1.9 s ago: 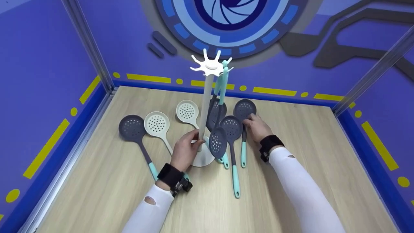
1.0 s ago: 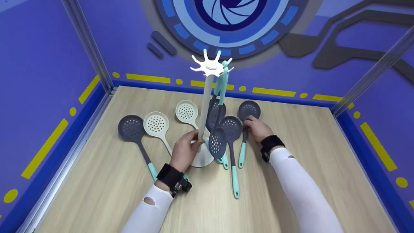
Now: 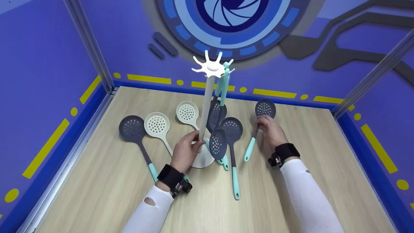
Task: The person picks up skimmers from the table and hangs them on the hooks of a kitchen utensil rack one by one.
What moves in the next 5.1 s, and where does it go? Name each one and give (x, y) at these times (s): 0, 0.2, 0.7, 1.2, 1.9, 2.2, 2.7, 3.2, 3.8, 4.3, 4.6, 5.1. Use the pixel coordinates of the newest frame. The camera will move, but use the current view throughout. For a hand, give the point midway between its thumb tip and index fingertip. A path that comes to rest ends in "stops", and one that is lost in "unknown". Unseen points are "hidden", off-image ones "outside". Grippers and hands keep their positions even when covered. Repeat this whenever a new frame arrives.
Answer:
gray skimmer with teal handle: (256, 130) (260, 128) (266, 123) (270, 123) (264, 119) (261, 117) (256, 117) (253, 117) stops
right hand: (259, 126) (262, 127) (268, 125) (270, 127) (265, 127) (260, 129) (256, 131) stops

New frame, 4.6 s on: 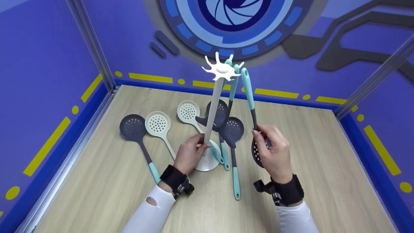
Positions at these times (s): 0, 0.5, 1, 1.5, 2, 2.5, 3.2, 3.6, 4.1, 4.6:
gray skimmer with teal handle: (254, 118) (252, 118) (248, 118) (247, 118) (244, 118) (242, 119) (240, 121) (238, 121) stops
right hand: (256, 132) (254, 133) (251, 134) (249, 135) (247, 135) (243, 137) (240, 138) (237, 139) (236, 140) (234, 139)

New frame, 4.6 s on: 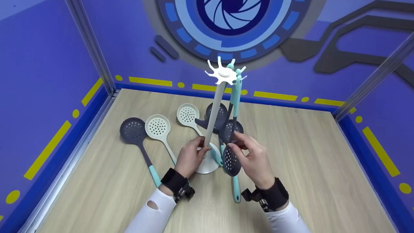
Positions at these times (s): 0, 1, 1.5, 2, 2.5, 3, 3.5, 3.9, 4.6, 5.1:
right hand: (233, 142) (231, 141) (231, 142) (231, 141) (232, 141) (232, 141) (232, 141) (232, 141) (238, 137) (244, 133)

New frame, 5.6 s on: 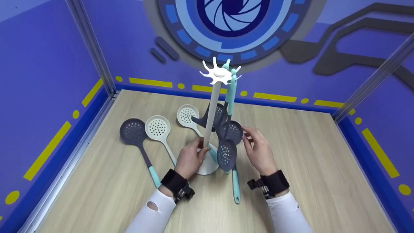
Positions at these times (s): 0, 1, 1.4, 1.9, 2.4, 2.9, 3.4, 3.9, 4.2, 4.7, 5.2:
gray skimmer with teal handle: (234, 162) (234, 162) (234, 162) (234, 162) (234, 162) (235, 161) (237, 161) (239, 161) (241, 160) (240, 159) (245, 155)
right hand: (245, 135) (240, 142) (238, 146) (237, 150) (234, 155) (232, 153) (235, 153) (238, 153) (240, 153) (241, 154) (246, 152)

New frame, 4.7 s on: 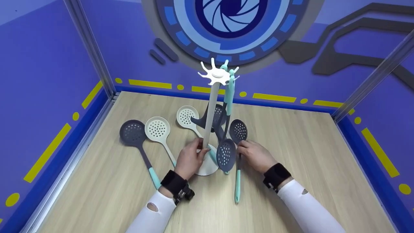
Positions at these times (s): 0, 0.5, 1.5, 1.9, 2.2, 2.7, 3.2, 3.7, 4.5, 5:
gray skimmer with teal handle: (239, 160) (244, 155) (252, 140) (257, 132) (258, 131) (256, 127) (260, 124) (263, 127) (260, 128) (257, 127)
right hand: (240, 155) (246, 153) (254, 140) (259, 136) (259, 136) (257, 135) (257, 136) (258, 136) (255, 138) (252, 139)

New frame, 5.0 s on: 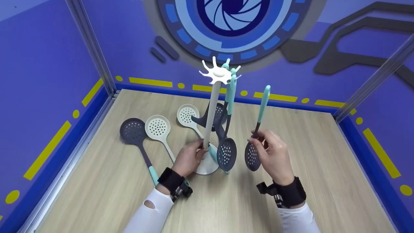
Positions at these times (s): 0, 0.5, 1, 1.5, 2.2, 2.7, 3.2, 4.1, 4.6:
gray skimmer with teal handle: (257, 126) (257, 125) (255, 125) (254, 126) (254, 126) (254, 126) (252, 126) (247, 127) (245, 127)

